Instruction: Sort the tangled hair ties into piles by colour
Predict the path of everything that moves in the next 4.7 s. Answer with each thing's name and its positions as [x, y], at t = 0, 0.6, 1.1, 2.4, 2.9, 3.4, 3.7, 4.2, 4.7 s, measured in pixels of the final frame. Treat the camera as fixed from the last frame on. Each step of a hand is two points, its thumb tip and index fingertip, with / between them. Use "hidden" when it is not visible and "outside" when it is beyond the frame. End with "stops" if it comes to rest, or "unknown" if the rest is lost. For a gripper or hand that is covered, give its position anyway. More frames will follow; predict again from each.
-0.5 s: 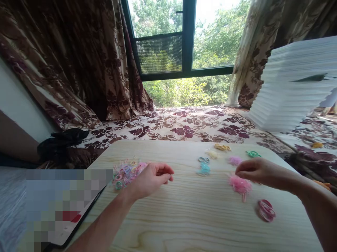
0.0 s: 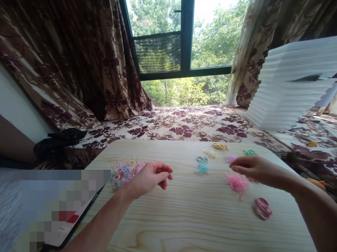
thin purple elastic band: hidden [177, 179] [179, 181] [234, 153] [239, 159] hidden hidden hidden hidden
left hand: [172, 175]/[174, 174] [176, 183]/[178, 173] [184, 183]/[183, 175] [162, 165]/[165, 165] [163, 166]/[165, 166] [157, 163]/[160, 166] [147, 159]/[149, 163] [135, 161]/[138, 162] [135, 169]/[140, 169]
right hand: [231, 167]/[235, 174] [185, 178]/[181, 181] [181, 183]/[177, 188] [235, 150]/[233, 153] [240, 156]/[238, 159] [225, 150]/[222, 153] [188, 179]/[189, 188] [186, 180]/[185, 187] [187, 180]/[185, 186]

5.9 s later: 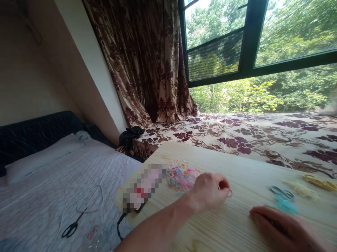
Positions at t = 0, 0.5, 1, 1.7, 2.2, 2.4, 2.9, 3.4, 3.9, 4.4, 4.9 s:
pink fabric hair tie: [229, 193] [247, 206] [251, 209] [253, 213] [254, 216] [309, 233] outside hidden hidden hidden hidden
left hand: [227, 188]/[228, 189] [241, 200]/[241, 201] [245, 205]/[243, 207] [249, 209]/[246, 207] [244, 205]/[243, 206] [240, 201]/[240, 203] [242, 204]/[242, 205] [236, 194]/[234, 195] [193, 167]/[194, 170] [183, 167]/[185, 169] [188, 173]/[189, 173]
right hand: [252, 211]/[249, 218] [249, 209]/[244, 218] [248, 209]/[246, 217] [253, 209]/[255, 225] [255, 212]/[253, 222] [301, 225]/[303, 239] outside unknown

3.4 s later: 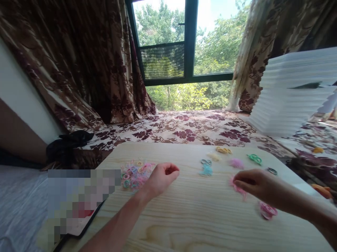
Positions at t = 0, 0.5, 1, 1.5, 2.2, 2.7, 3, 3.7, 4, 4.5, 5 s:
coral red fabric hair tie: hidden hidden hidden hidden [150, 164] [176, 179] [180, 184] [185, 183] [210, 168] [254, 179] [257, 180]
left hand: [178, 172]/[178, 173] [146, 161]/[148, 164] [137, 164]/[140, 165] [143, 168]/[144, 168] [148, 160]/[149, 165] [177, 174]/[176, 180] [180, 180]/[181, 186] [181, 180]/[181, 186] [179, 178]/[178, 183] [179, 177]/[177, 182] [175, 172]/[174, 177]

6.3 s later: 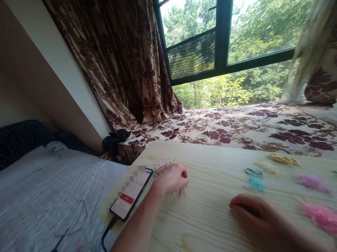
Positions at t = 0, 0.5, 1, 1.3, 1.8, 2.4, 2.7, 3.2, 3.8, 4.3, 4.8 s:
thin turquoise elastic band: hidden [191, 185] [221, 192] [222, 194] [236, 188] [256, 182] hidden hidden hidden hidden hidden
thin turquoise elastic band: hidden hidden hidden hidden hidden hidden hidden hidden [221, 199] [225, 195] [226, 194]
left hand: [184, 179]/[187, 182] [192, 175]/[194, 178] [220, 196]/[219, 192] [223, 198]/[220, 193] [207, 183]/[209, 184] [185, 180]/[190, 182] [186, 183]/[191, 185] [188, 181]/[190, 187] [218, 197]/[221, 199] [220, 198]/[222, 195] [220, 192]/[222, 197]
right hand: [231, 205]/[230, 214] [231, 204]/[230, 214] [226, 197]/[221, 197] [225, 197]/[223, 200] [238, 186]/[235, 191] [260, 180]/[257, 183] [257, 180]/[254, 178] [231, 196]/[223, 197] [228, 197]/[223, 197] [229, 194]/[227, 200] [229, 191]/[230, 202]

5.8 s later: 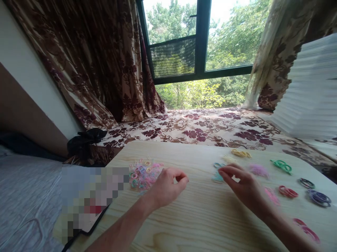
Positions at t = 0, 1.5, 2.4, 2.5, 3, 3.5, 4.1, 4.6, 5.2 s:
tangled heap of multicoloured hair ties: [145, 175] hidden [152, 178] [151, 178] [156, 185] [159, 189] [159, 181] [157, 179] [157, 179]
right hand: [218, 171]/[215, 175] [209, 182]/[203, 178] [209, 182]/[204, 178] [210, 183]/[204, 178] [208, 182]/[202, 181] [205, 185]/[199, 182] [202, 189]/[194, 185] [202, 188]/[194, 186] [200, 191]/[194, 189]

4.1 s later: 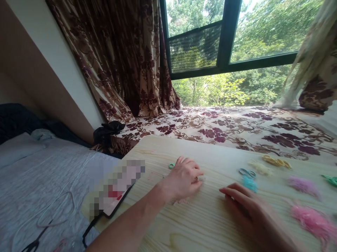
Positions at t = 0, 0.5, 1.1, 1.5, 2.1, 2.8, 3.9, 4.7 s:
thin purple elastic band: hidden hidden [216, 196] [216, 193] [218, 197] [218, 198] [280, 178] [303, 180]
left hand: [202, 181]/[204, 181] [208, 191]/[206, 188] [211, 194]/[212, 197] [206, 188]/[208, 193] [213, 197]/[214, 200] [213, 195]/[211, 202] [203, 183]/[209, 186] [191, 164]/[193, 167]
right hand: [225, 196]/[215, 190] [226, 196]/[215, 191] [223, 198]/[215, 195] [224, 197]/[219, 200] [224, 196]/[219, 204] [224, 198]/[217, 201] [283, 177]/[276, 181] [302, 177]/[295, 178]

